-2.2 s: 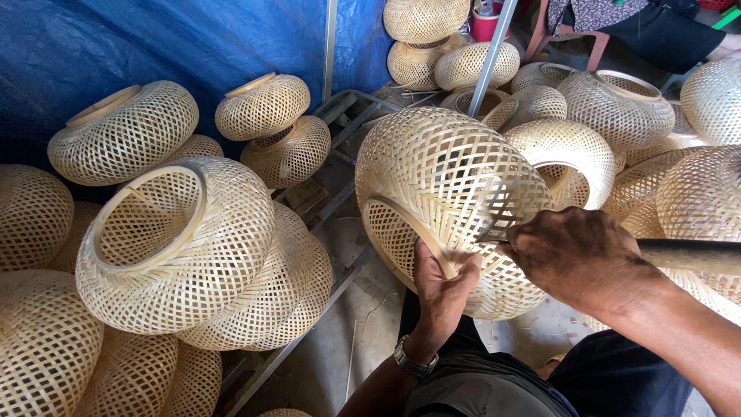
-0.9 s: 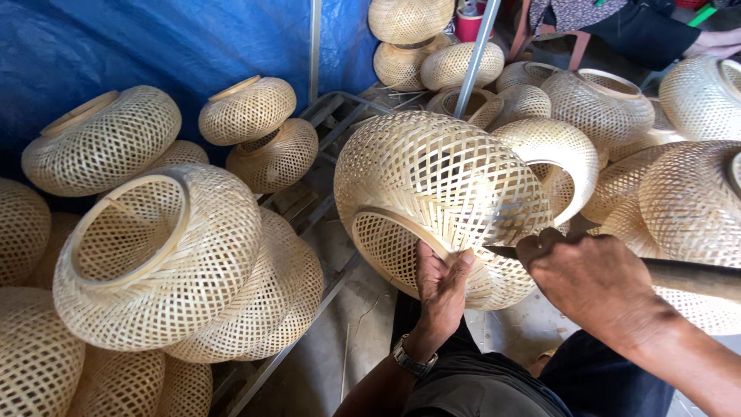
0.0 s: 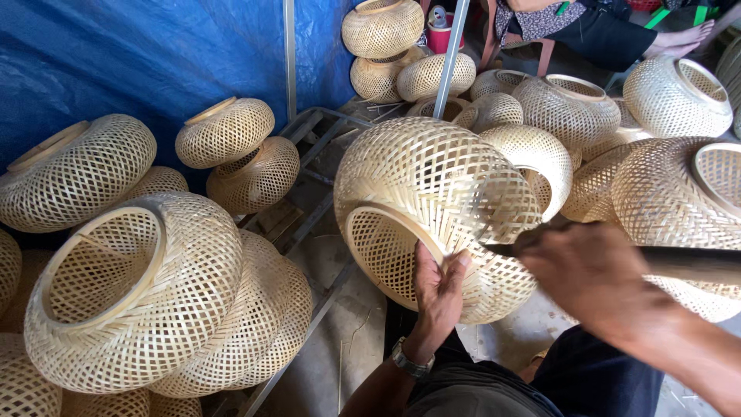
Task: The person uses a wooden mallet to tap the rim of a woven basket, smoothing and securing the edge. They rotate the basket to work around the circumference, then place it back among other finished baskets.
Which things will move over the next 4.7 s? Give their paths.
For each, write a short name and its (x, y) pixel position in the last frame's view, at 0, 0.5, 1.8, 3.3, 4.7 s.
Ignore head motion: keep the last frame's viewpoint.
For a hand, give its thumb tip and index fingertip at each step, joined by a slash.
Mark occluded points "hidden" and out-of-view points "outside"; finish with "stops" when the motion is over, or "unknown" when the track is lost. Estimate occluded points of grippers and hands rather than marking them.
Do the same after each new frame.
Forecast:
large round woven bamboo basket: (437, 218) (454, 218) (448, 212) (444, 183) (422, 199)
wooden-handled knife: (631, 259) (559, 232) (559, 215) (561, 237) (514, 237)
left hand: (464, 256)/(440, 224) (469, 244)/(461, 223) (464, 246)/(456, 223) (453, 203)/(441, 182) (432, 201)/(444, 193)
right hand: (555, 242)/(543, 235) (519, 256)/(482, 228) (518, 235)/(531, 183) (519, 241)/(518, 226) (478, 241)/(469, 217)

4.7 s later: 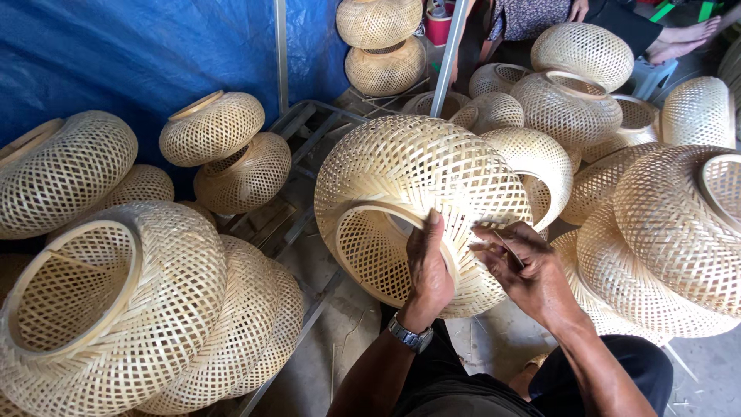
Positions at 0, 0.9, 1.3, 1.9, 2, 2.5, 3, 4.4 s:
wooden-handled knife: (519, 259) (548, 247) (535, 259) (554, 260) (550, 259) (538, 262) (534, 267) (533, 269)
left hand: (432, 217)/(444, 207) (450, 224)/(460, 216) (450, 220)/(453, 217) (432, 224)/(444, 209) (432, 228)/(444, 216) (436, 237)/(446, 225) (444, 238)/(451, 229) (429, 240)/(435, 240)
right hand: (479, 262)/(472, 236) (505, 250)/(505, 226) (493, 255)/(495, 228) (511, 252)/(513, 236) (510, 251)/(510, 236) (502, 252)/(502, 237) (500, 253)/(499, 234) (515, 267)/(492, 237)

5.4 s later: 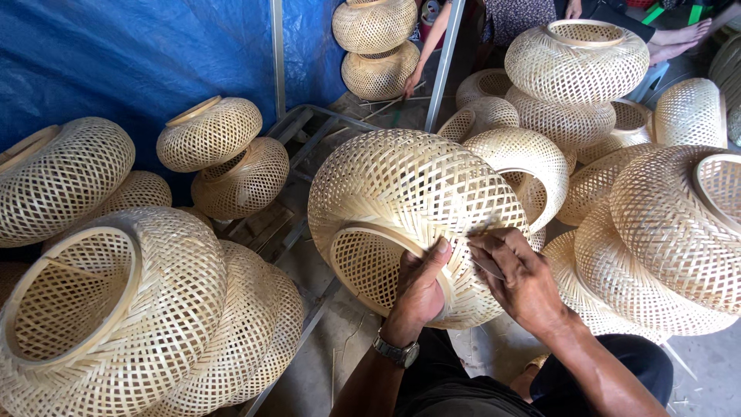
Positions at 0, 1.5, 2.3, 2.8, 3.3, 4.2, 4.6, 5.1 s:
large round woven bamboo basket: (417, 227) (428, 221) (434, 221) (431, 221) (429, 221) (430, 212) (436, 211) (448, 201)
wooden-handled knife: (515, 272) (528, 265) (524, 261) (512, 266) (512, 261) (535, 259) (536, 259) (580, 268)
left hand: (443, 245)/(447, 231) (445, 233)/(446, 229) (454, 238)/(450, 236) (455, 231)/(455, 227) (439, 228)/(449, 221) (468, 224)/(452, 198) (472, 223)/(459, 199) (461, 208)/(451, 190)
right hand: (474, 266)/(473, 240) (490, 257)/(491, 244) (481, 256)/(481, 243) (474, 258)/(473, 243) (477, 257)/(474, 241) (491, 257)/(492, 232) (492, 256)/(492, 235) (538, 250)/(550, 234)

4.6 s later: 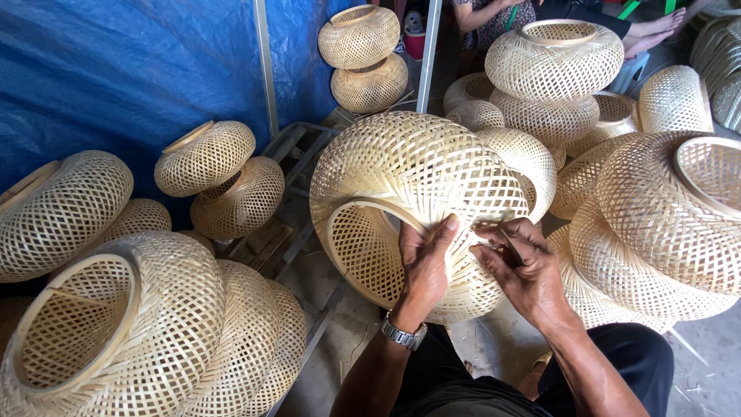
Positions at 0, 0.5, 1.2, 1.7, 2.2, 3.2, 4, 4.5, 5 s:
large round woven bamboo basket: (418, 215) (428, 205) (416, 197) (406, 207) (409, 206) (426, 196) (408, 218) (403, 217) (399, 217)
wooden-handled knife: (516, 255) (561, 261) (548, 252) (520, 259) (534, 265) (561, 256) (534, 242) (504, 257) (501, 256)
left hand: (453, 224)/(439, 203) (440, 211)/(430, 194) (449, 222)/(431, 188) (454, 228)/(432, 194) (456, 226)/(437, 192) (456, 216)/(440, 185) (440, 216)/(437, 209) (426, 212)/(425, 203) (421, 210)/(423, 199)
right hand: (474, 256)/(472, 235) (520, 246)/(530, 230) (500, 241)/(517, 212) (484, 246)/(501, 209) (488, 255)/(503, 211) (519, 233)/(530, 218) (496, 218)/(504, 199) (470, 249)/(457, 225) (465, 248)/(453, 225)

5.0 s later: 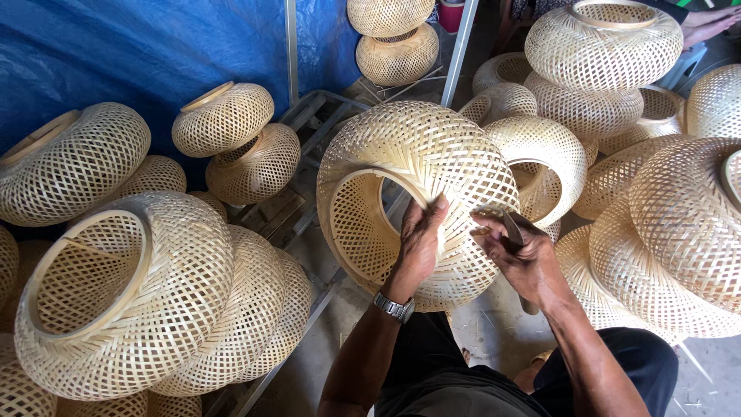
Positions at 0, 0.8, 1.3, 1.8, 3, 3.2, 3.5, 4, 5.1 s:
large round woven bamboo basket: (418, 205) (451, 215) (452, 213) (451, 210) (467, 198) (455, 194) (445, 191) (438, 191) (451, 233)
wooden-handled knife: (520, 257) (587, 248) (585, 248) (580, 244) (607, 273) (590, 278) (573, 279) (584, 270) (571, 302)
left hand: (441, 201)/(444, 189) (446, 199)/(449, 188) (495, 246)/(490, 229) (500, 255)/(485, 223) (464, 189)/(469, 174) (466, 186)/(469, 167) (468, 192)/(472, 169) (483, 229)/(486, 213) (453, 237)/(446, 211)
right hand: (483, 245)/(473, 219) (543, 235)/(558, 187) (541, 232)/(560, 189) (537, 226)/(554, 186) (557, 264)/(593, 228) (539, 270)/(535, 244) (523, 278)/(525, 240) (530, 250)/(582, 193) (531, 273)/(566, 236)

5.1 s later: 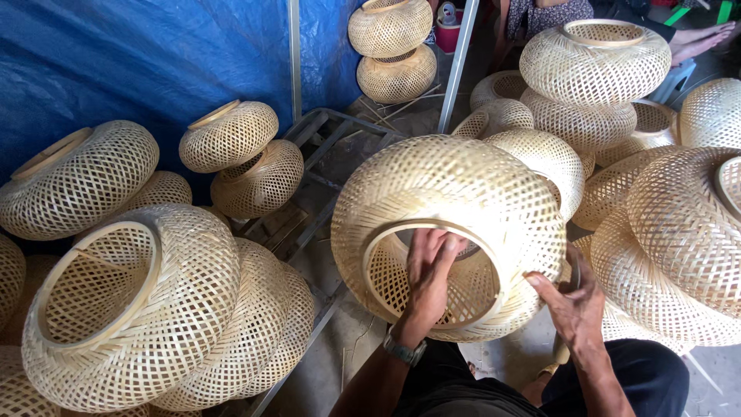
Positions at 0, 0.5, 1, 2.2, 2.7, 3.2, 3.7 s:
large round woven bamboo basket: (448, 237) (471, 207) (533, 193) (487, 226) (482, 231) (490, 248) (496, 247)
wooden-handled knife: (568, 303) (563, 346) (536, 343) (612, 291) (597, 299) (591, 329) (582, 332)
left hand: (450, 241)/(443, 216) (525, 236)/(515, 207) (541, 276)/(544, 252) (373, 231)/(399, 221) (376, 235)/(398, 227) (381, 246)/(399, 238) (385, 247)/(400, 239)
right hand: (528, 276)/(561, 239) (551, 323)/(542, 323) (550, 292)/(517, 292) (596, 278)/(595, 254) (593, 283)/(588, 256) (587, 310)/(575, 290) (593, 296)/(574, 294)

